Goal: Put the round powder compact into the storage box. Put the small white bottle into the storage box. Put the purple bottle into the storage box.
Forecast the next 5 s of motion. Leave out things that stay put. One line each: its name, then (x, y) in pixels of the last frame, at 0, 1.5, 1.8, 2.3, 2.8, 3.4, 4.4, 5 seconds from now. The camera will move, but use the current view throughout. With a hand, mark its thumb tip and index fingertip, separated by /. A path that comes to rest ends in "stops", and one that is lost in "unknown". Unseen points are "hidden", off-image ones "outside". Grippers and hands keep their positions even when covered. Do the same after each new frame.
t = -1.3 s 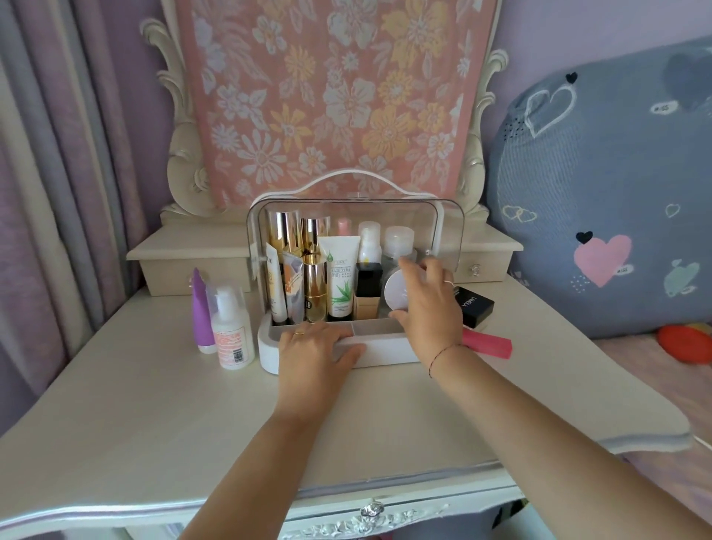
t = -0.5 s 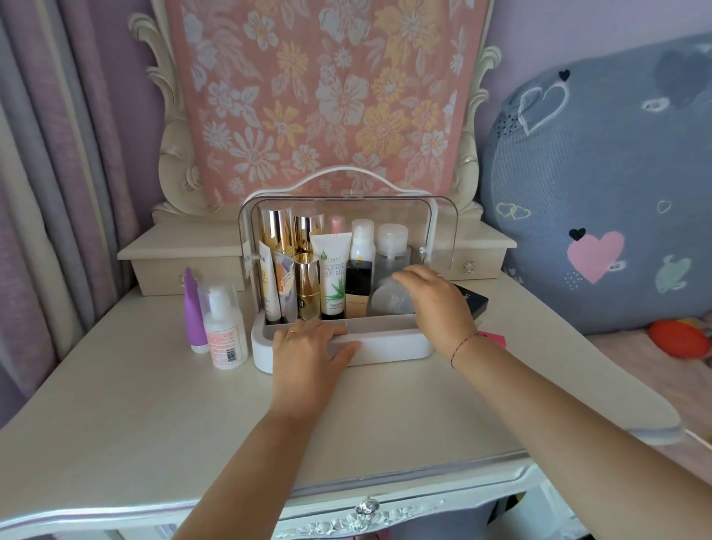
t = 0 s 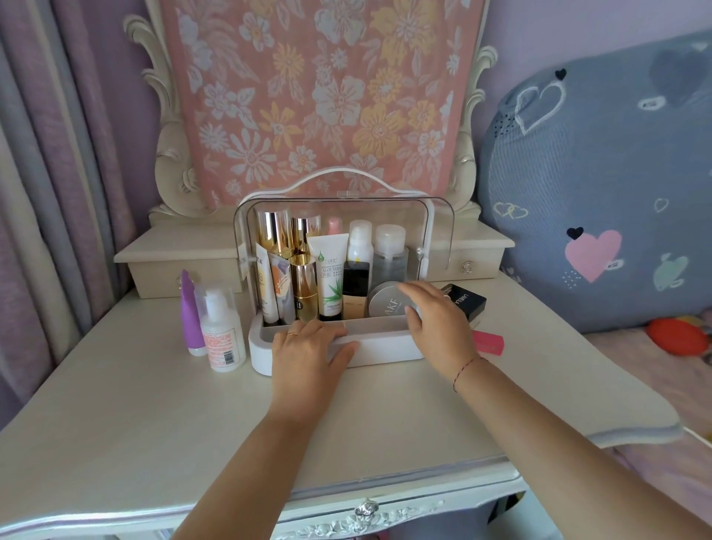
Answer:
small white bottle: (221, 331) (231, 345) (305, 307) (297, 297) (277, 310) stops
purple sunscreen tube: (190, 315) (190, 315) (190, 315) (190, 315) (190, 315) (192, 311) (349, 280) (317, 303)
left hand: (353, 339)/(345, 334) (260, 354)/(239, 362) (325, 333)/(308, 318) (280, 357)/(253, 323) (278, 355)/(268, 328) (213, 325)/(188, 317) (287, 342)/(288, 325) (279, 349)/(289, 340)
right hand: (413, 304)/(398, 282) (429, 326)/(422, 320) (307, 332)/(313, 300) (277, 304)/(297, 289) (267, 329)/(291, 330) (313, 344)/(318, 324) (359, 266)/(360, 281) (325, 296)/(329, 303)

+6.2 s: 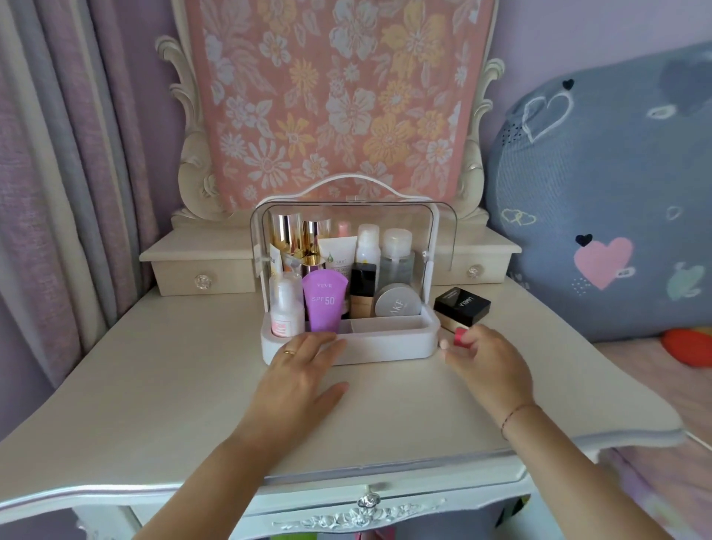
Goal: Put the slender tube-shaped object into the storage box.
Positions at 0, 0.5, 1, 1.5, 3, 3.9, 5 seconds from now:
slender cream tube: (445, 345) (473, 326) (406, 310) (355, 281) (345, 296) stops
left hand: (342, 380)/(339, 347) (346, 376)/(344, 344) (405, 346)/(410, 339) (315, 363)/(325, 339) (313, 275)/(304, 266) (289, 273)/(302, 268) (287, 286)/(304, 280)
right hand: (443, 344)/(456, 349) (485, 318)/(483, 324) (412, 284)/(407, 287) (350, 281)/(349, 285) (339, 308)/(342, 309) (345, 308)/(346, 313) (342, 313)/(346, 317)

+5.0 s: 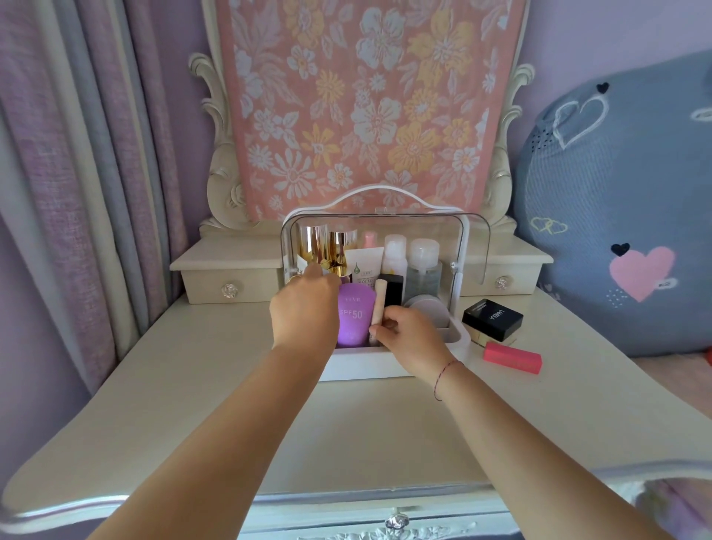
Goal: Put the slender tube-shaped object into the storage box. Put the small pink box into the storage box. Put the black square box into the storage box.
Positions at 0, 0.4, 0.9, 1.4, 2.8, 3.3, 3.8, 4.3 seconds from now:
small pink box: (513, 357) (513, 357) (513, 357) (513, 357) (395, 322) stops
left hand: (315, 297)/(331, 292) (312, 290)/(321, 286) (318, 292)/(329, 287) (363, 316)/(367, 316) (394, 403)/(387, 356) stops
right hand: (369, 325)/(373, 329) (373, 324)/(374, 327) (369, 330)/(372, 331) (405, 323)/(400, 314) (396, 310)/(387, 296) (394, 330)/(382, 311) (483, 316)/(503, 294) (484, 332)/(505, 325)

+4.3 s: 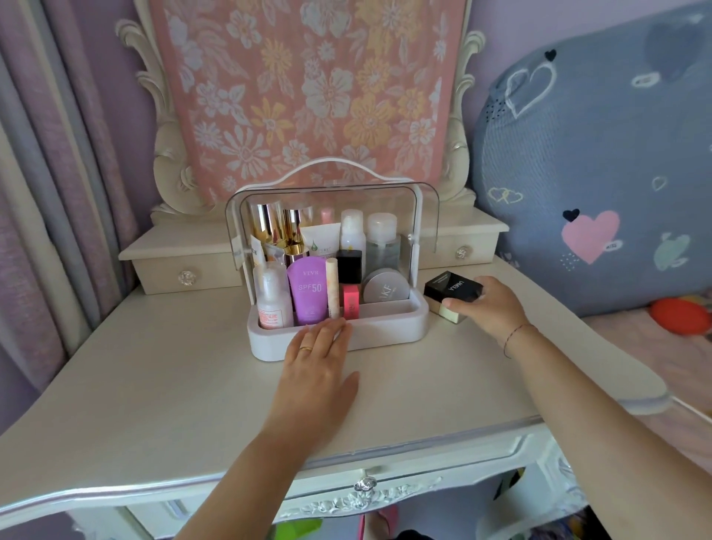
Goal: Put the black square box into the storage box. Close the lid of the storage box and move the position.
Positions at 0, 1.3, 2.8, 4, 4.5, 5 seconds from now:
round silver powder compact: (386, 288) (386, 288) (386, 288) (386, 288) (380, 273) (316, 275)
small white bottle: (274, 298) (274, 298) (274, 298) (274, 298) (272, 296) (199, 300)
purple sunscreen tube: (308, 291) (308, 291) (308, 291) (308, 291) (303, 288) (226, 291)
slender cream tube: (333, 288) (333, 288) (333, 288) (333, 288) (332, 288) (263, 289)
small pink box: (352, 302) (352, 302) (352, 302) (352, 302) (350, 301) (286, 303)
black square box: (452, 293) (391, 287) (390, 299) (390, 299) (389, 298) (328, 300)
white storage box with clear lid: (334, 275) (334, 275) (334, 275) (335, 271) (336, 269) (274, 271)
left hand: (354, 372)/(346, 332) (360, 357)/(358, 320) (278, 308)/(270, 279) (268, 305)/(261, 290) (279, 319)/(266, 325) (210, 321)/(204, 309)
right hand: (443, 301)/(463, 292) (397, 290)/(407, 252) (427, 269)/(441, 249) (408, 306)/(418, 281) (407, 308)/(418, 280) (349, 317)/(355, 286)

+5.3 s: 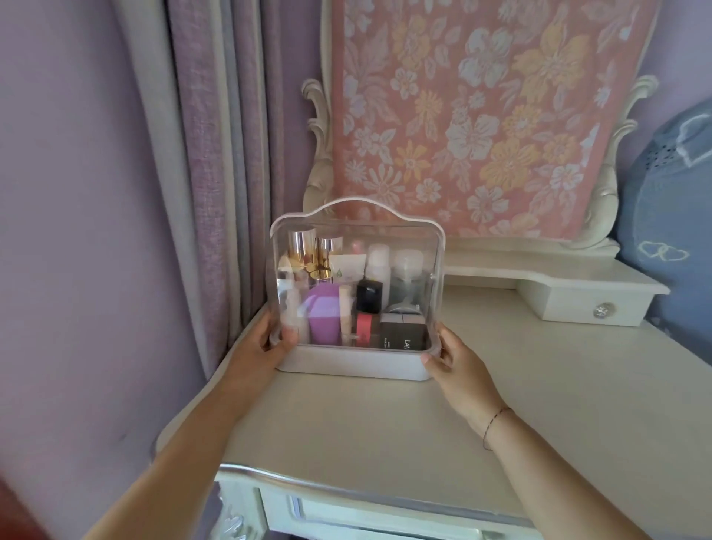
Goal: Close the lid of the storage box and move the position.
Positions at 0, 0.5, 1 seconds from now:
round silver powder compact: (404, 308) (352, 306) (351, 306)
small white bottle: (295, 315) (241, 313) (237, 314)
purple sunscreen tube: (324, 313) (268, 310) (266, 311)
slender cream tube: (346, 313) (291, 311) (289, 312)
small pink box: (364, 328) (310, 327) (307, 328)
black square box: (403, 332) (348, 330) (346, 330)
white storage box with clear lid: (356, 297) (302, 296) (300, 296)
left hand: (300, 332)/(293, 304) (246, 326)/(237, 296) (243, 322)/(229, 304)
right hand: (423, 355)/(429, 322) (367, 353)/(375, 318) (367, 353)/(376, 320)

